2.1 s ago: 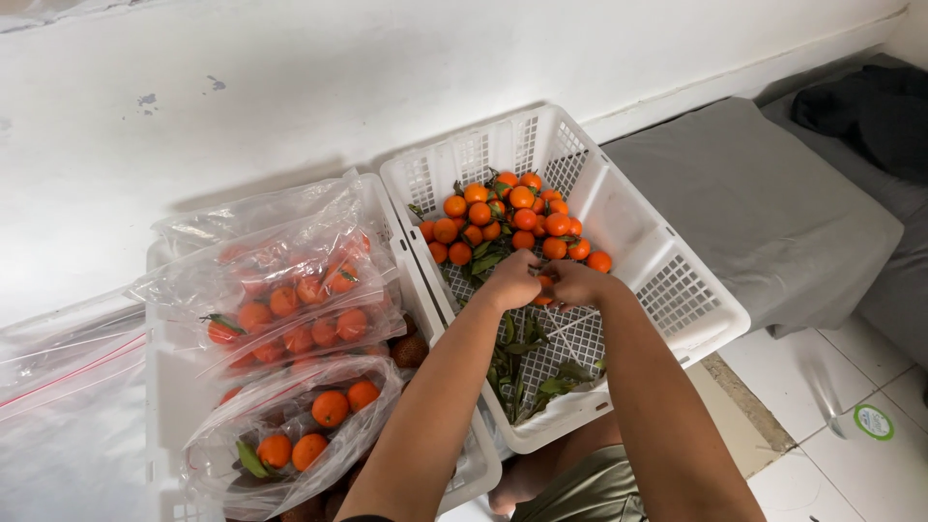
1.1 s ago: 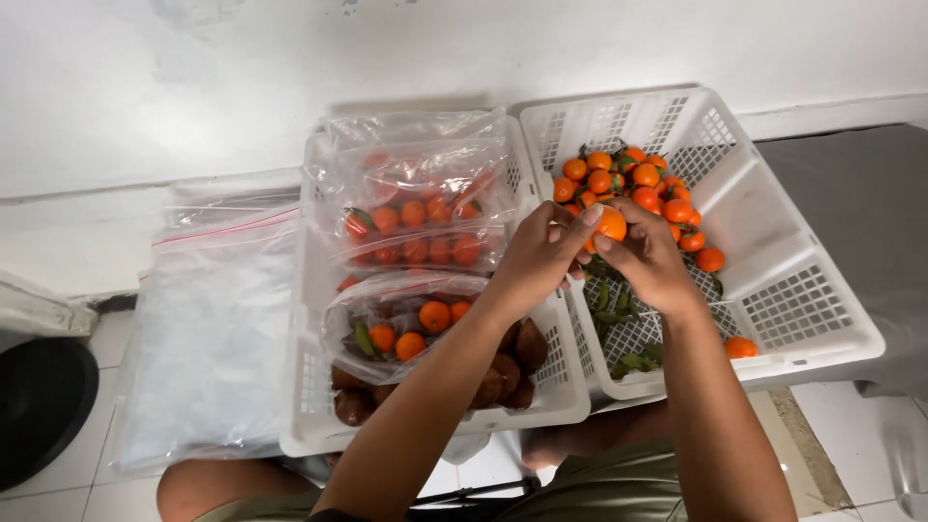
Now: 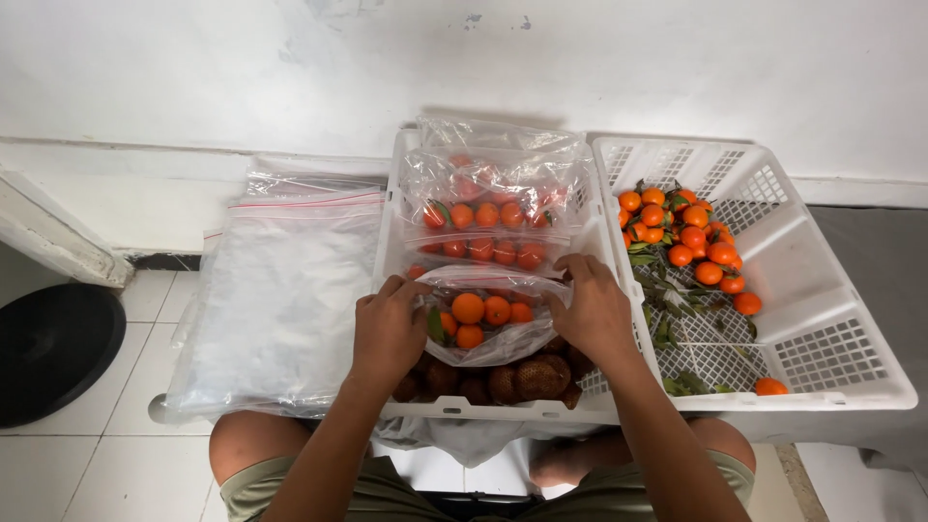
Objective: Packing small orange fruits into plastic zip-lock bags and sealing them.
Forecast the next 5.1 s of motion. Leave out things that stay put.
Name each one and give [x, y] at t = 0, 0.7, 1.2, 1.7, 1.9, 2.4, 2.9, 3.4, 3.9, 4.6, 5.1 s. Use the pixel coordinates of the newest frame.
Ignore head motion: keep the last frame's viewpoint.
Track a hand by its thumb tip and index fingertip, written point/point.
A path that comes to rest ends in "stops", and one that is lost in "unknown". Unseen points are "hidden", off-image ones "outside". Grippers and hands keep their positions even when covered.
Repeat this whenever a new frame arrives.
clear zip-lock bag with mandarins: [490, 315] [492, 317] [508, 296] [501, 289] [485, 283] [482, 298] [479, 306] [474, 314] [493, 313] stops
left hand: [422, 305]/[429, 293] [402, 286]/[412, 295] [384, 284]/[409, 261] [391, 267]/[395, 245] [375, 249]/[356, 238] [357, 258]/[370, 258] [364, 275]/[385, 275] [354, 277]/[363, 287] [375, 291]/[376, 295] [388, 275]/[384, 295] [392, 292]/[393, 296]
right hand: [547, 298]/[556, 271] [610, 326]/[587, 289] [631, 262]/[638, 251] [606, 262]/[606, 258] [605, 272]/[613, 268] [581, 276]/[566, 261] [588, 294]/[569, 273] [571, 300]/[581, 286] [608, 270]/[619, 268] [602, 283]/[599, 271] [604, 269]/[610, 268]

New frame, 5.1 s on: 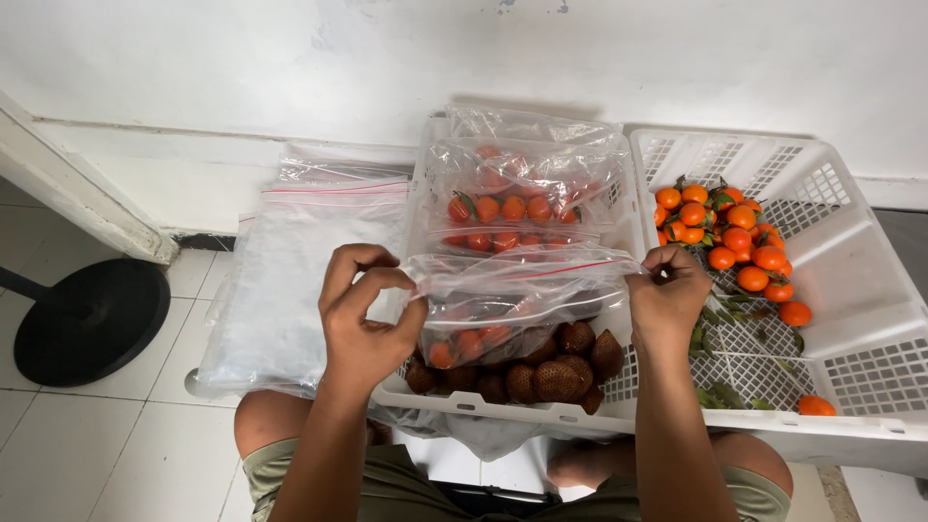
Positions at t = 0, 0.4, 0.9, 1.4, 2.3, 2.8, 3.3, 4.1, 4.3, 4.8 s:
clear zip-lock bag with mandarins: [515, 304] [505, 296] [519, 301] [503, 296] [502, 302] [503, 308] [505, 305] [475, 325] stops
left hand: [410, 286]/[411, 290] [395, 277]/[399, 253] [417, 289]/[416, 275] [351, 257]/[367, 245] [379, 258]/[386, 277] [375, 246]/[393, 261] [378, 245]/[387, 253] [554, 272]/[567, 264] [559, 266]/[564, 265] [557, 259]/[550, 263]
right hand: [636, 270]/[643, 269] [603, 262]/[619, 266] [637, 267]/[646, 270] [593, 267]/[588, 245] [619, 255]/[610, 278] [616, 256]/[601, 279] [633, 252]/[620, 261] [581, 272]/[565, 271] [573, 277]/[562, 270] [561, 285]/[554, 286]

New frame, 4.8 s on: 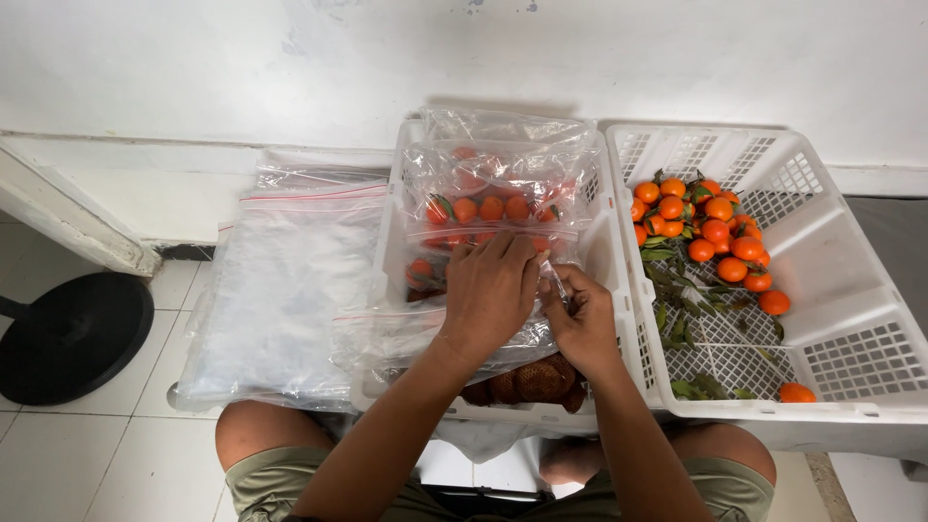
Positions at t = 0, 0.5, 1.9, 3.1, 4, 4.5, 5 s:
clear zip-lock bag with mandarins: [450, 331] [450, 331] [458, 339] [488, 314] [492, 337] stops
left hand: [534, 259]/[528, 263] [531, 246]/[534, 275] [542, 277]/[545, 275] [367, 278]/[368, 277] [427, 285]/[427, 286] [438, 291]/[438, 291] [435, 296]/[435, 300]
right hand: [540, 285]/[533, 286] [542, 291]/[530, 268] [554, 276]/[549, 289] [628, 237]/[623, 243] [448, 291]/[439, 291] stops

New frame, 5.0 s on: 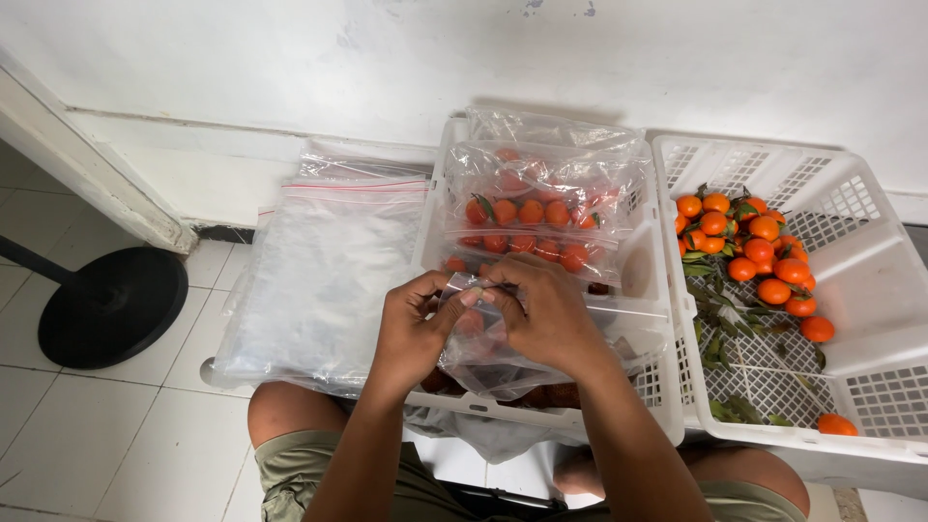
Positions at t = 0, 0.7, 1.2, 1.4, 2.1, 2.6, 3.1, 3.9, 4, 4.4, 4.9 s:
clear zip-lock bag with mandarins: [536, 338] [520, 332] [525, 335] [527, 337] [513, 333] [504, 333] [501, 322] [491, 323] stops
left hand: [475, 295]/[474, 298] [437, 279]/[438, 284] [469, 300]/[466, 304] [479, 303]/[477, 305] [464, 297]/[460, 299] [433, 287]/[431, 291] [401, 272]/[403, 278] [547, 294]/[556, 290] [544, 298]/[551, 293] [559, 303]/[560, 298] [556, 302]/[560, 305]
right hand: [486, 290]/[484, 292] [501, 297]/[499, 298] [487, 305]/[491, 306] [485, 304]/[489, 310] [512, 298]/[513, 303] [552, 294]/[554, 301] [580, 286]/[580, 289] [590, 297]/[588, 295] [588, 293]/[583, 295] [589, 292]/[584, 301] [577, 294]/[577, 305]

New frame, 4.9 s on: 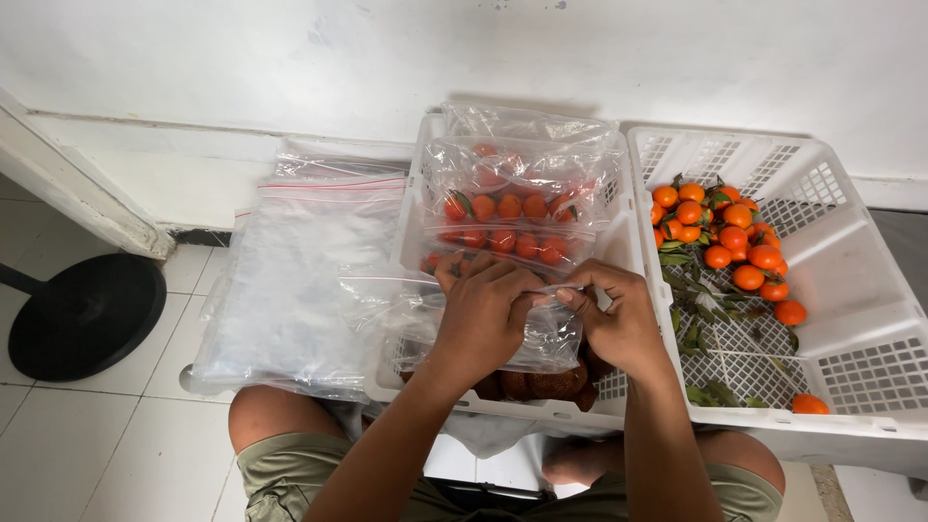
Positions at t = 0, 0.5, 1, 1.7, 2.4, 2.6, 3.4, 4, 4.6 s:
clear zip-lock bag with mandarins: [471, 322] [474, 322] [475, 323] [484, 322] [506, 331] [513, 331] [510, 334] stops
left hand: [536, 296]/[540, 298] [522, 295]/[527, 297] [504, 294]/[510, 294] [499, 293]/[506, 292] [483, 291]/[487, 291] [491, 294]/[496, 299] [451, 288]/[451, 287] [455, 284]/[451, 288] [467, 297]/[458, 286]
right hand: [557, 287]/[556, 298] [569, 295]/[565, 295] [564, 296]/[569, 296] [549, 297]/[538, 299] [553, 297]/[546, 303] [530, 298]/[524, 301] [524, 289]/[516, 292] [511, 290]/[514, 300] [483, 295]/[480, 296]

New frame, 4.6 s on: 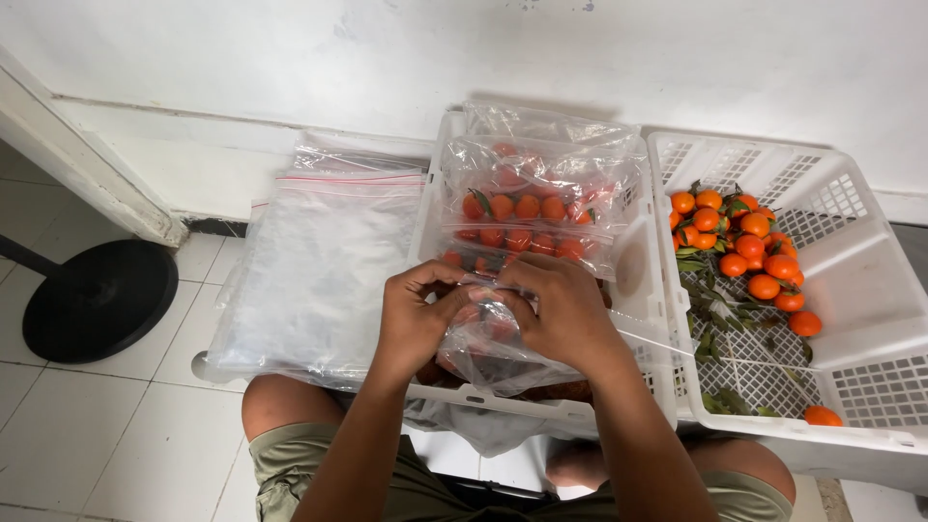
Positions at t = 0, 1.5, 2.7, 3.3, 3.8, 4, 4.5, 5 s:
clear zip-lock bag with mandarins: [525, 339] [506, 312] [496, 311] [519, 290] [514, 273] [523, 262] [530, 272] [532, 279]
left hand: [484, 295]/[476, 284] [405, 253]/[407, 262] [407, 251]/[411, 257] [440, 302]/[437, 293] [426, 259]/[417, 243] [432, 241]/[421, 227] [491, 317]/[469, 311] [463, 260]/[466, 268]
right hand: [501, 294]/[498, 295] [537, 279]/[536, 279] [552, 284]/[554, 289] [687, 223]/[680, 231] [592, 281]/[574, 279] [620, 247]/[619, 273] [631, 246]/[624, 264] [573, 301]/[582, 302]

